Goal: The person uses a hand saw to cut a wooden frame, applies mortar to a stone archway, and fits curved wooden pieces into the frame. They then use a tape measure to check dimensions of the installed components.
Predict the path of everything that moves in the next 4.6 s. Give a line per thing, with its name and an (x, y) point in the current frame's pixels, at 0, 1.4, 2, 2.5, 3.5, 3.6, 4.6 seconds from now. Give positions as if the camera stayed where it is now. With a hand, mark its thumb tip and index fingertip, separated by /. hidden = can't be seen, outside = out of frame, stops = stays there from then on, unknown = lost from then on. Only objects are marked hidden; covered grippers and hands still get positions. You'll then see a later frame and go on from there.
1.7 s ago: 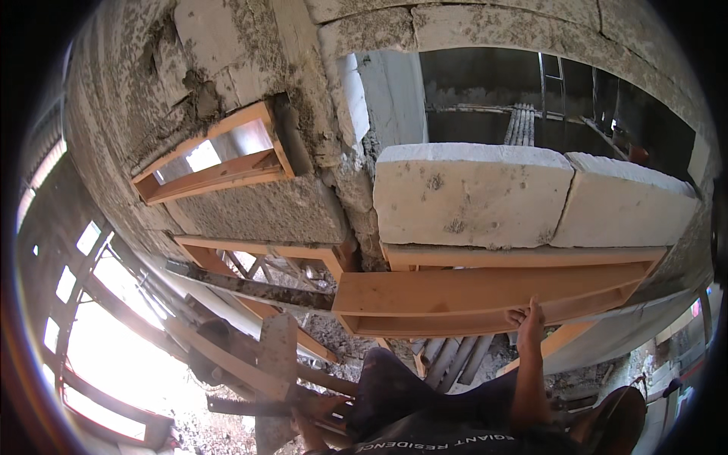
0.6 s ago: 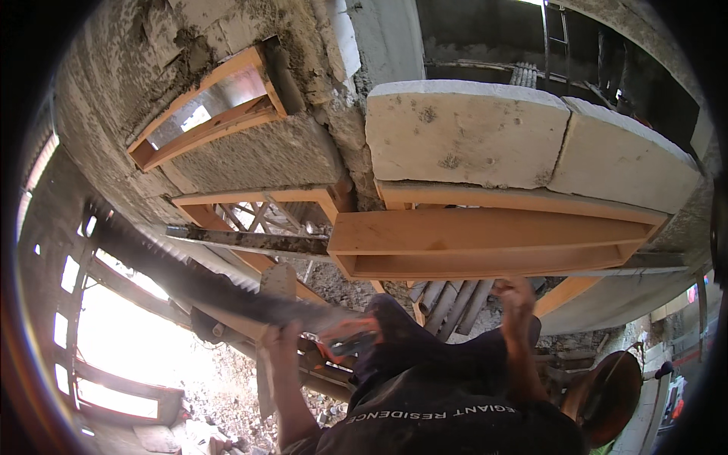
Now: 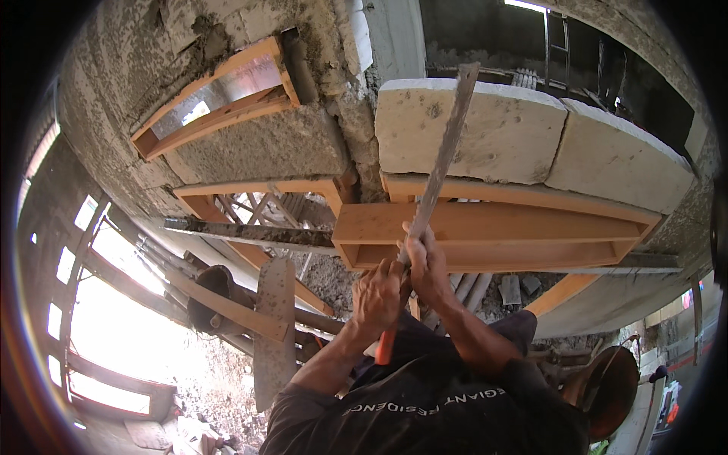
hand saw with orange handle: (419, 225) (385, 176) (369, 174) (370, 192) (362, 186) (357, 163) (382, 165)
left hand: (405, 279)/(401, 268) (386, 283)/(409, 257) (370, 291)/(392, 266) (386, 328)/(396, 266) (362, 325)/(385, 261) (352, 304)/(383, 256) (358, 293)/(397, 285)
right hand: (413, 238)/(414, 220) (387, 85)/(377, 92) (375, 79)/(367, 85) (374, 84)/(363, 93) (365, 65)/(353, 80) (366, 58)/(356, 73) (397, 85)/(392, 82)

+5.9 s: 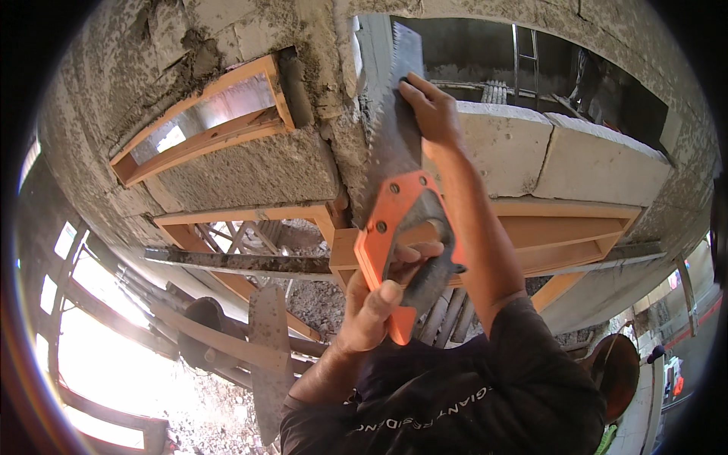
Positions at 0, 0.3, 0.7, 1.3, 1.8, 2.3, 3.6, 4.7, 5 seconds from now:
hand saw with orange handle: (395, 159) (408, 185) (398, 210) (385, 263) (378, 241) (381, 234) (381, 221) (392, 209) (381, 214)
left hand: (387, 277)/(413, 248) (394, 281)/(403, 270) (389, 306)/(406, 293) (401, 350)/(380, 320) (399, 338)/(387, 337) (413, 339)/(408, 334) (403, 334)/(404, 330) (358, 360)/(342, 326) (366, 351)/(374, 305)
right hand: (401, 85)/(406, 76) (417, 135)/(437, 108) (445, 262)/(433, 217) (366, 221)/(383, 190) (346, 178)/(372, 143) (363, 165)/(373, 133) (364, 157)/(376, 125) (412, 142)/(400, 139) (388, 135)/(380, 130)

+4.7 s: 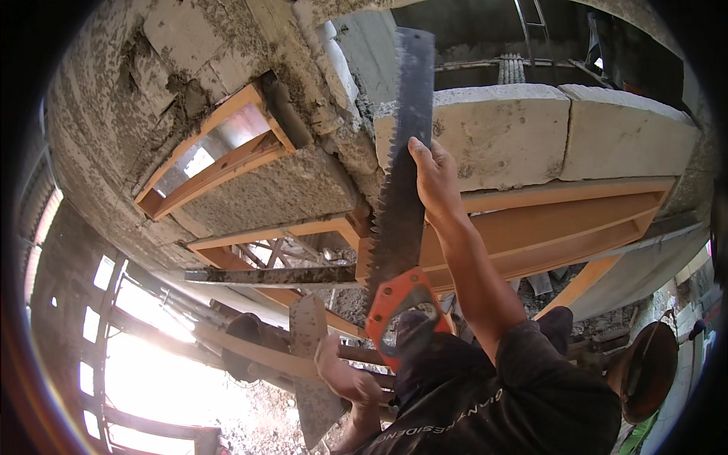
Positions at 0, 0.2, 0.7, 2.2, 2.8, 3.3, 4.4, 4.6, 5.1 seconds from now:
hand saw with orange handle: (400, 216) (386, 227) (384, 235) (374, 235) (367, 210) (359, 228) (314, 216) (307, 180) (316, 212)
left hand: (376, 371)/(363, 337) (378, 366)/(391, 317) (428, 356)/(403, 323) (416, 363)/(366, 314) (405, 335)/(353, 281) (397, 366)/(342, 309) (290, 332)/(286, 257) (284, 319)/(291, 258) (287, 346)/(288, 278)
right hand: (411, 143)/(399, 140) (383, 140)/(377, 134) (369, 146)/(376, 134) (365, 135)/(363, 131) (356, 101)/(359, 106) (350, 110)/(344, 112) (330, 91)/(339, 88) (330, 71)/(334, 74) (332, 86)/(339, 86)

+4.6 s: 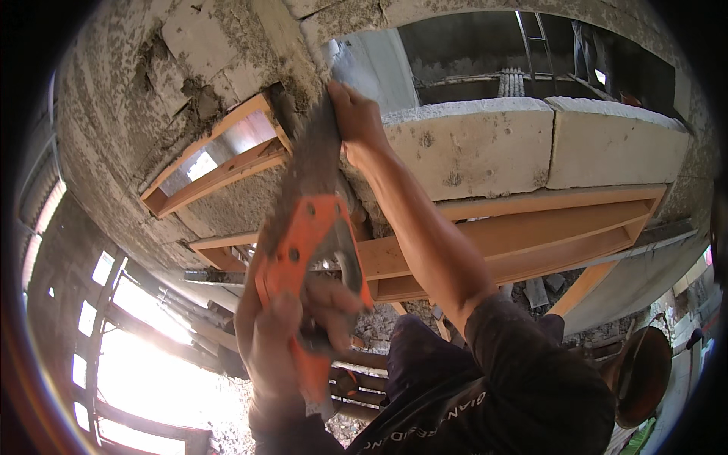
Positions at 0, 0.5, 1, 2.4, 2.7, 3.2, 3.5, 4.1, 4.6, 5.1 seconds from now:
hand saw with orange handle: (309, 182) (315, 214) (306, 186) (354, 320) (280, 372) (257, 370) (305, 323) (321, 352) (296, 363) (292, 353)
left hand: (283, 288)/(292, 247) (283, 311)/(288, 265) (281, 294)/(322, 284) (376, 385)/(373, 381) (294, 400)/(301, 404) (276, 391)/(289, 394) (311, 351)/(324, 353) (326, 378)/(331, 379) (297, 403)/(295, 407) (251, 346)/(241, 341)
right hand: (334, 86)/(338, 88) (335, 100)/(341, 100) (334, 88)/(338, 90) (314, 327)/(304, 299) (341, 324)/(333, 300) (394, 332)/(390, 324) (403, 321)/(398, 312) (459, 321)/(458, 314) (448, 330)/(448, 323) (385, 138)/(378, 107)

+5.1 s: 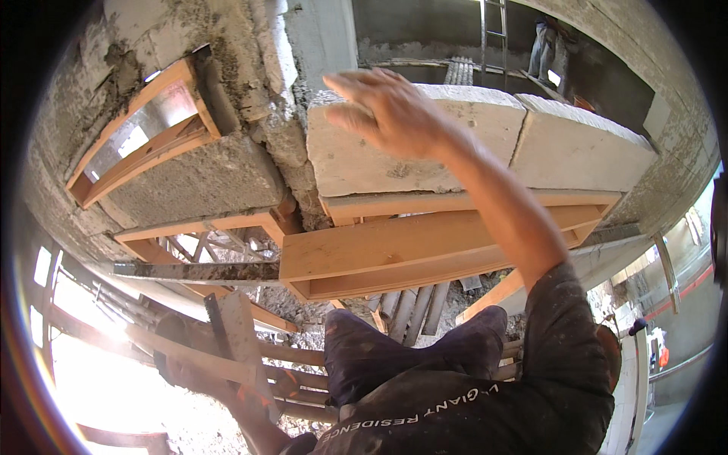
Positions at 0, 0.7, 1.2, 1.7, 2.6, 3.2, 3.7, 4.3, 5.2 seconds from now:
mortar trowel with wooden handle: (186, 372) (186, 372) (186, 372) (186, 372) (186, 372) (189, 369) (186, 370) (156, 385) (206, 294)
left hand: (185, 356)/(174, 349) (369, 138)/(355, 103) (389, 80)/(385, 60) (563, 294)/(555, 295) (360, 395)/(358, 384) (189, 364)/(185, 374) (184, 368)/(183, 378) (138, 389)/(131, 393) (160, 359)/(151, 352)
right hand: (331, 118)/(326, 79) (431, 73)/(444, 66) (563, 300)/(574, 274) (547, 401)/(544, 393) (457, 314)/(453, 309) (410, 337)/(413, 332) (408, 332)/(410, 326) (388, 334)/(389, 329) (339, 365)/(331, 351)

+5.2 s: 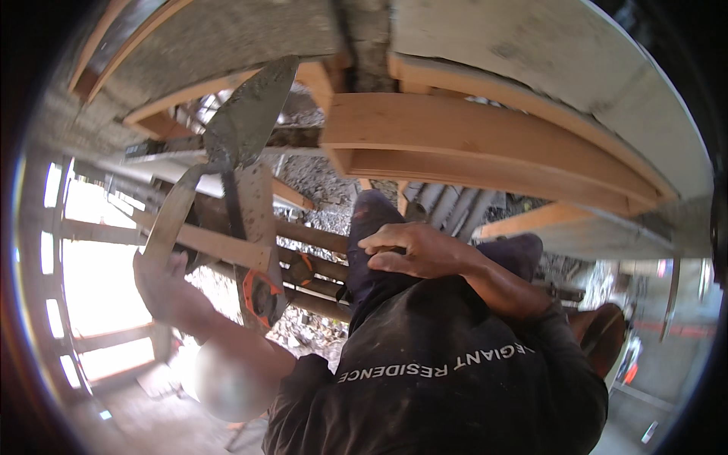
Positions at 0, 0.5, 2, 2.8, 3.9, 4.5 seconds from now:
mortar trowel with wooden handle: (214, 165) (623, 260) (503, 408) (565, 374) (568, 393) (572, 379)
orange mortar bucket: (598, 334) (598, 334) (592, 351) (581, 363) (575, 373) (576, 369)
left hand: (150, 260)/(141, 252) (595, 261)/(596, 217) (589, 315)/(587, 318) (584, 327)/(589, 323) (580, 344)/(586, 338) (579, 336)/(585, 330)
right hand: (376, 264)/(367, 245) (599, 292)/(592, 246) (478, 403)/(480, 406) (536, 384)/(542, 378) (543, 395)/(557, 393) (541, 398)/(542, 399)

